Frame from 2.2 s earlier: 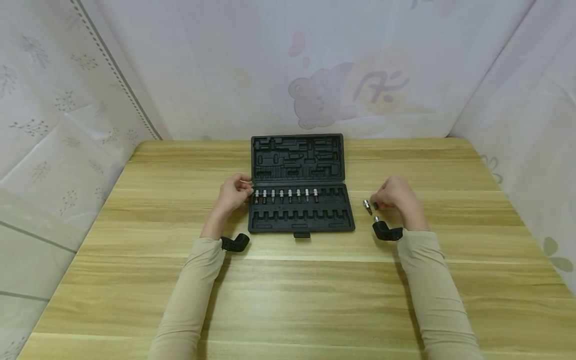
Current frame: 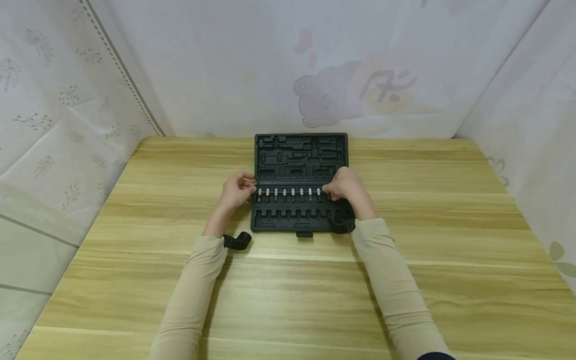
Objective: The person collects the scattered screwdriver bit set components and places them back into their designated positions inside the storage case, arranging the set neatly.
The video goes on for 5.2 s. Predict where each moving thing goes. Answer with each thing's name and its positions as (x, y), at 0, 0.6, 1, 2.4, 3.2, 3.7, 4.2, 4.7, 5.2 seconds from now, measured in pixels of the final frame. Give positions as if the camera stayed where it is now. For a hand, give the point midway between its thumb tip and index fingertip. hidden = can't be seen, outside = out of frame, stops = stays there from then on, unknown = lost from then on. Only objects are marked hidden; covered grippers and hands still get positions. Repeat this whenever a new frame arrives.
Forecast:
silver and black screwdriver bit socket: (372, 208) (372, 208) (372, 208) (372, 208) (370, 209) (368, 203) (357, 197) (347, 192) (339, 191)
right hand: (338, 192) (341, 188) (342, 183) (381, 201) (381, 208) (381, 203) (369, 195) (358, 192) (350, 190)

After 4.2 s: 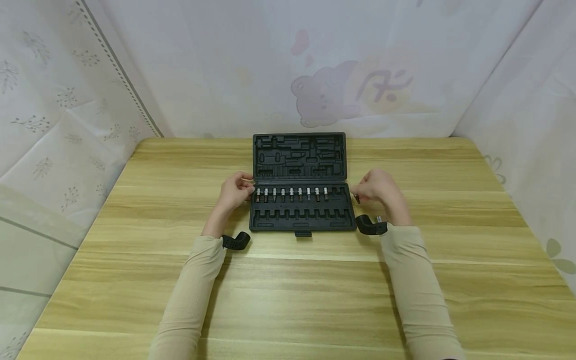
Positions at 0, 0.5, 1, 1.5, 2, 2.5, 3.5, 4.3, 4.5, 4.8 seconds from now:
silver and black screwdriver bit socket: (356, 196) (345, 191) (337, 191) stops
right hand: (367, 194) (356, 191) (348, 189) (345, 191) (348, 185) (348, 189) stops

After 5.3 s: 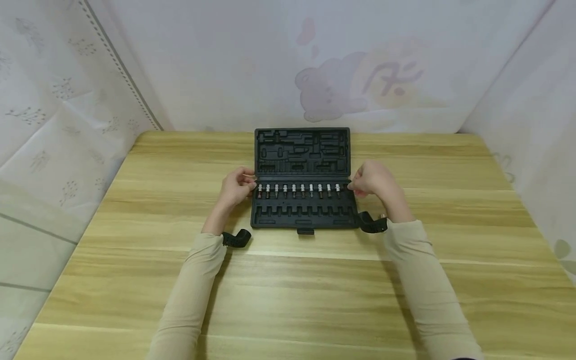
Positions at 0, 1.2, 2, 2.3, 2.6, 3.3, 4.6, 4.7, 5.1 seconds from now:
silver and black screwdriver bit socket: (383, 216) (383, 216) (385, 223) (386, 220) (376, 210) (352, 191) (346, 189) stops
right hand: (365, 190) (401, 219) (398, 223) (397, 220) (389, 208) (362, 187) stops

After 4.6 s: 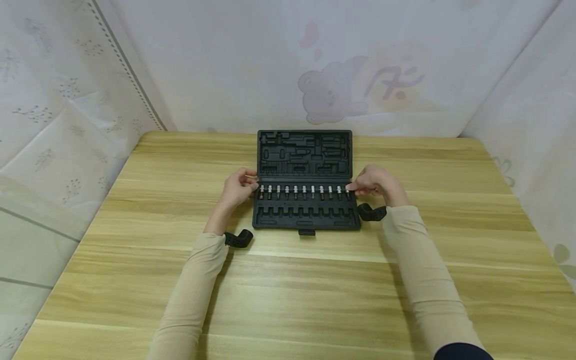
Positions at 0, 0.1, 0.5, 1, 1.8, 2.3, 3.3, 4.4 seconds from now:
black plastic storage case: (306, 180) (306, 180) (306, 180) (306, 180) (306, 180) (306, 181) (306, 182) (308, 194)
left hand: (267, 180) (267, 179) (267, 179) (267, 179) (267, 171) (268, 155) (267, 153) (265, 171)
right hand: (361, 191) (361, 190) (359, 190) (360, 189) (360, 171) (361, 156) (366, 157) (375, 174)

